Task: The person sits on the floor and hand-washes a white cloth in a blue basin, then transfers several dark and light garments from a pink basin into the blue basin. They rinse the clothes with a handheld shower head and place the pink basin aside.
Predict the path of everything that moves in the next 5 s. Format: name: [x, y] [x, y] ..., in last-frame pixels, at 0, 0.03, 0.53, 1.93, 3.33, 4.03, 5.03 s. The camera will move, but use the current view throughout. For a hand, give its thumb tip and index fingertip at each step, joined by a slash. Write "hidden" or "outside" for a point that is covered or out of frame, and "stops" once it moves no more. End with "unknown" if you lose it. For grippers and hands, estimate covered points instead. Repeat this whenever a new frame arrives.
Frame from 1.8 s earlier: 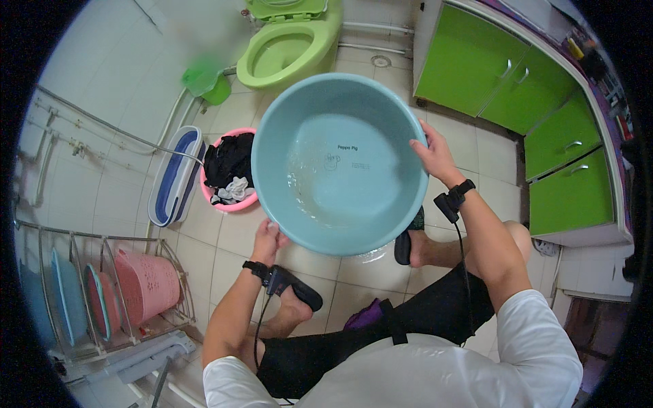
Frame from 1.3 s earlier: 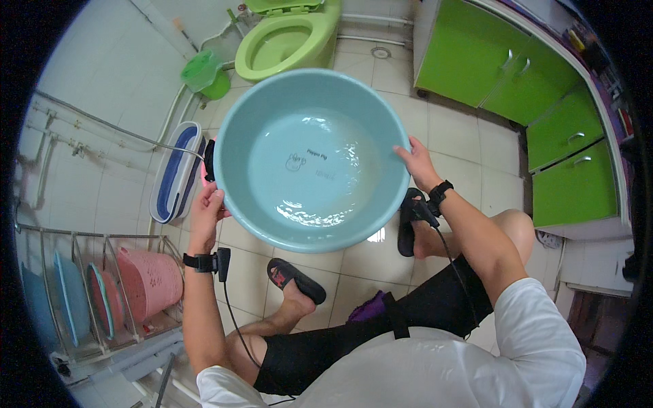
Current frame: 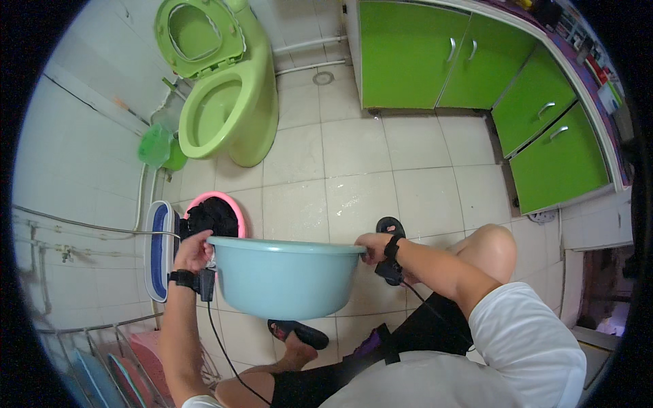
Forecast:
blue plastic basin: [287, 275] [288, 275] [308, 280] [297, 264] stops
black garment with white stripes: [211, 216] [211, 216] [211, 216] [213, 223] [317, 273] stops
small white cloth: [214, 258] [214, 258] [214, 258] [214, 258] [213, 252] [224, 265] [255, 264]
black garment: hidden hidden hidden [198, 228] [198, 228] [198, 228] [215, 221]
left hand: [209, 223]/[207, 226] [211, 228]/[209, 232] [231, 283]/[234, 277] [216, 232]/[193, 233] [228, 253]/[212, 245] [239, 266]/[242, 259] [232, 225]/[201, 216]
right hand: [353, 242]/[360, 245] [354, 239]/[360, 242] [365, 232]/[374, 231] [278, 227]/[274, 205] [259, 219]/[252, 203] [251, 219]/[248, 209] [264, 236]/[259, 226]

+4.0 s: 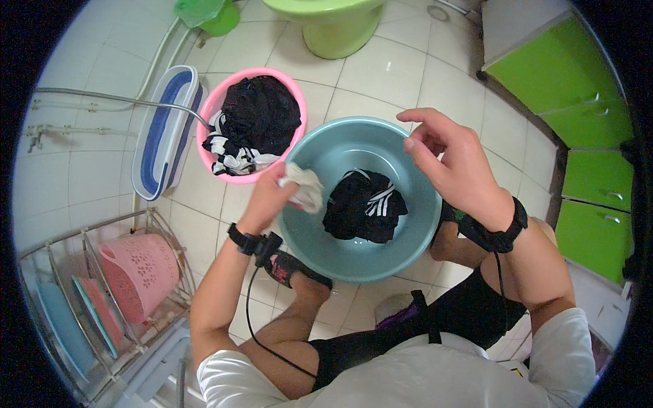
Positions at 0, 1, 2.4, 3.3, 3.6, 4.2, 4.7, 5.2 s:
small white cloth: [303, 188] [369, 207] [377, 215] [358, 229] [172, 265] [254, 318] stops
black garment: [262, 112] [263, 108] [347, 185] [341, 172] stops
left hand: [296, 184]/[302, 175] [287, 120]/[244, 96] [335, 192]/[325, 157] [366, 249]/[361, 214] [188, 260]/[183, 249] [234, 321]/[233, 324] unknown
right hand: [412, 144]/[405, 124] [405, 172]/[397, 153] [399, 212]/[391, 200] [357, 237]/[353, 221] [401, 247]/[383, 200] [409, 203]/[399, 159] [442, 224]/[434, 152] [419, 213]/[416, 157]

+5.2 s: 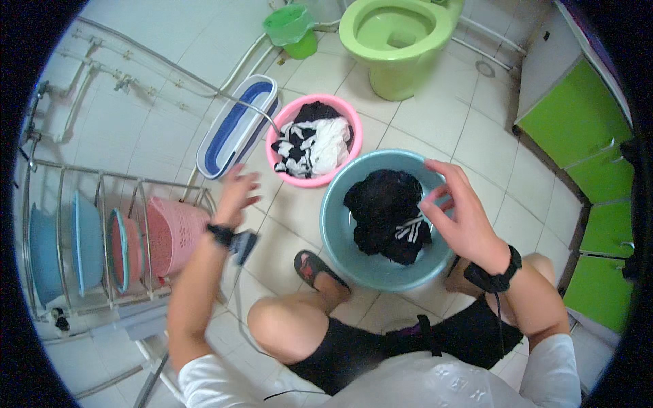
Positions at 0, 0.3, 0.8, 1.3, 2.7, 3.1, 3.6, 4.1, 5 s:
black and white patterned garment: [293, 148] [295, 146] [293, 149] [330, 173] [418, 209] stops
white garment: [329, 144] [329, 144] [329, 144] [329, 144] [310, 125] [366, 187] [390, 216] stops
black garment: [317, 112] [317, 112] [317, 112] [317, 112] [317, 112] [317, 112] [324, 137] [323, 141] [292, 110]
left hand: [254, 176]/[245, 166] [309, 164]/[287, 138] [284, 147]/[280, 138] [311, 171]/[313, 147] [294, 132]/[290, 118] [332, 197]/[334, 174] [327, 157]/[315, 139] [328, 173]/[318, 154] [266, 112]/[265, 100]
right hand: [428, 206]/[429, 166] [430, 196]/[431, 159] [426, 177]/[427, 141] [439, 172]/[443, 133] [453, 169]/[461, 131] [449, 162]/[455, 124] [437, 166]/[442, 125] [448, 161]/[454, 123] [457, 163]/[461, 124]

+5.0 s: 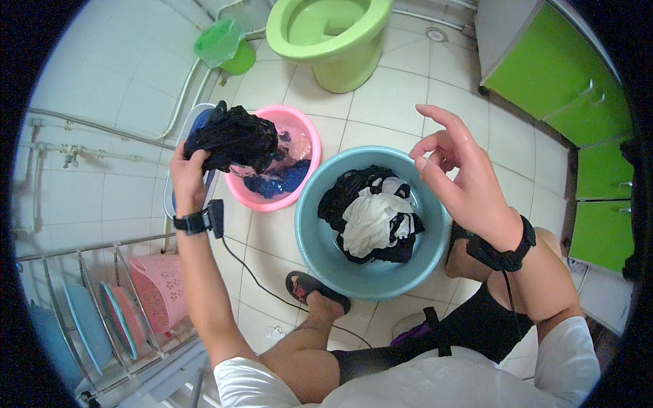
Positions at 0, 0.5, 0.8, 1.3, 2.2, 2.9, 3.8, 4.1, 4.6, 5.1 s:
black garment: [234, 139] [332, 200] [364, 205] [361, 215] stops
blue cloth: [278, 181] [278, 181] [278, 181] [282, 175] [316, 188] [364, 170] stops
small dark gray cloth: [283, 141] [283, 141] [283, 141] [283, 141] [283, 141] [268, 141] [275, 143] [339, 179] [368, 190] [368, 190]
left hand: [205, 151]/[201, 138] [298, 215]/[299, 192] [338, 213]/[330, 187] [289, 192]/[270, 169] [294, 205]/[293, 196] [274, 152]/[266, 142] [253, 141]/[255, 135] [313, 179]/[318, 163] [271, 168]/[270, 156] [275, 176]/[273, 171]
right hand: [425, 163]/[421, 112] [425, 161]/[424, 113] [417, 167]/[415, 117] [413, 157]/[410, 112] [413, 167]/[410, 118] [416, 155]/[413, 112] [418, 171]/[413, 124] [405, 191]/[393, 147] [405, 182]/[397, 140] [413, 176]/[407, 131]

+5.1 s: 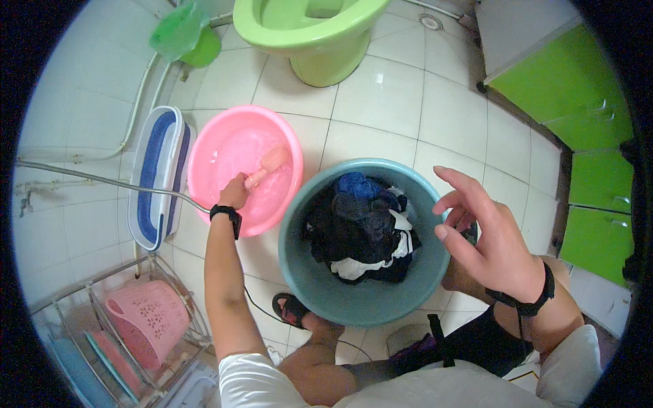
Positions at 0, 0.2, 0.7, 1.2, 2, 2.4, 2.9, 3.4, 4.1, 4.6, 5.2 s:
pink plastic basin: [246, 170] [246, 170] [246, 170] [246, 170] [246, 170] [246, 170] [243, 171] [232, 189] [228, 259] [228, 293] [236, 307]
pink shower head: [262, 170] [244, 179] [373, 287] [400, 275] [407, 259] [395, 240] [387, 206] [392, 205] [396, 206] [400, 220] [407, 228]
left hand: [248, 188]/[246, 181] [237, 203]/[227, 193] [333, 292]/[326, 268] [374, 267]/[369, 250] [385, 245]/[376, 222] [212, 236]/[218, 235] [245, 214]/[252, 214] [217, 231]/[219, 232] [218, 303]/[219, 298] [205, 338]/[206, 335] [199, 349]/[199, 348]
right hand: [445, 232]/[444, 173] [447, 251]/[447, 194] [390, 266]/[389, 218] [413, 258]/[404, 248] [431, 252]/[434, 219] [429, 244]/[437, 211] [428, 236]/[435, 196] [429, 241]/[438, 195] [430, 241]/[439, 196] [426, 236]/[438, 207] [431, 241]/[437, 205]

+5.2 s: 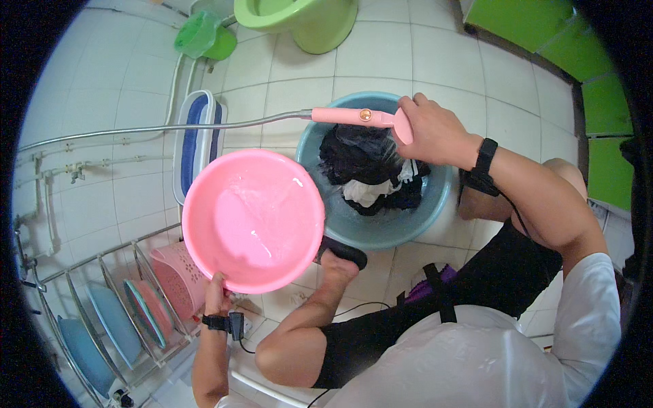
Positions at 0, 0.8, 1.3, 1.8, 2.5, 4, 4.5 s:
pink plastic basin: [253, 220] [254, 214] [256, 211] [261, 205] [284, 203] [255, 177] [233, 195]
pink shower head: [363, 117] [365, 123] [365, 125] [373, 123] [372, 115] [253, 136] [218, 182]
left hand: [224, 275]/[224, 275] [214, 262]/[216, 261] [212, 253]/[213, 249] [213, 246]/[205, 234] [232, 240]/[199, 206] [210, 224]/[213, 217] [227, 239]/[226, 234]
right hand: [406, 143]/[406, 112] [413, 148]/[408, 113] [413, 154]/[410, 115] [418, 153]/[418, 115] [418, 147]/[421, 110] [300, 164]/[299, 119] [250, 200]/[246, 166]

